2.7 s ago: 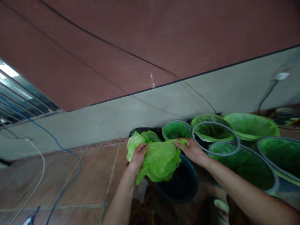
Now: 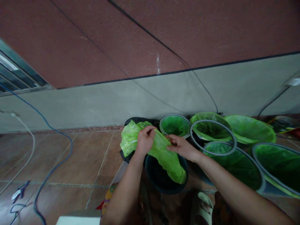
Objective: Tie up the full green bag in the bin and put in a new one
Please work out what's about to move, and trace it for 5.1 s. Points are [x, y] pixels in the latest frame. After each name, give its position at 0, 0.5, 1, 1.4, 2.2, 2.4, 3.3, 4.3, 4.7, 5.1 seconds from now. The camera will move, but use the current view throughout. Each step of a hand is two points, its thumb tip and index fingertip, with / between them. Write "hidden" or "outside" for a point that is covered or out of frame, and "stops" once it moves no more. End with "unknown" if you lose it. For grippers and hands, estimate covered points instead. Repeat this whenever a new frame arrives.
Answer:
empty green bin liner: [165, 155] [154, 143] [159, 140] [159, 129] [147, 127] [142, 129] [138, 133] [139, 133] [140, 135] [141, 137]
left hand: [155, 131]/[157, 130] [117, 126]/[118, 125] [109, 128]/[109, 128] [110, 128]/[109, 128] [111, 127]/[108, 128] [111, 127]/[109, 128] [105, 129]/[103, 129] [98, 128]/[96, 129] [93, 130]/[91, 133] [96, 129]/[94, 131]
right hand: [166, 149]/[163, 142] [175, 145]/[178, 149] [187, 136]/[187, 135] [201, 119]/[196, 120] [182, 133]/[182, 133] [170, 143]/[172, 141] [165, 149]/[166, 149] [169, 140]/[170, 132] [178, 130]/[176, 132] [176, 127]/[172, 133]

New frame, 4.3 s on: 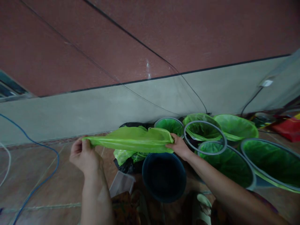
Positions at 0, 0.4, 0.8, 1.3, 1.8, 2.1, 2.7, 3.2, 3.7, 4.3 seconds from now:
empty green bin liner: [134, 140] [134, 142] [135, 145] [141, 140] [164, 139] [164, 148] [149, 154] [134, 162] [143, 161] [182, 168]
left hand: [87, 139]/[85, 140] [82, 142]/[79, 146] [85, 140]/[82, 143] [88, 139]/[87, 141] [163, 145]/[158, 126] [167, 142]/[164, 144] [124, 147]/[118, 141] [104, 163]/[95, 150] [93, 162]/[92, 156] [184, 147]/[181, 144]
right hand: [164, 145]/[165, 136] [172, 134]/[171, 136] [170, 131]/[167, 137] [183, 122]/[181, 124] [171, 136]/[169, 139] [171, 158]/[167, 152] [191, 155]/[183, 158] [172, 167]/[168, 158] [195, 141]/[194, 140] [200, 145]/[186, 129]

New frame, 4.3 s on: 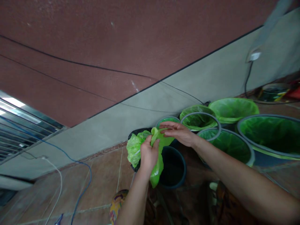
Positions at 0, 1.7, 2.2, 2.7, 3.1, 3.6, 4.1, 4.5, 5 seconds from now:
empty green bin liner: [158, 153] [162, 169] [167, 170] [170, 165] [171, 168] [171, 168] [172, 171] [172, 170] [172, 169]
left hand: [159, 139]/[158, 137] [174, 186]/[173, 181] [163, 164]/[164, 168] unknown

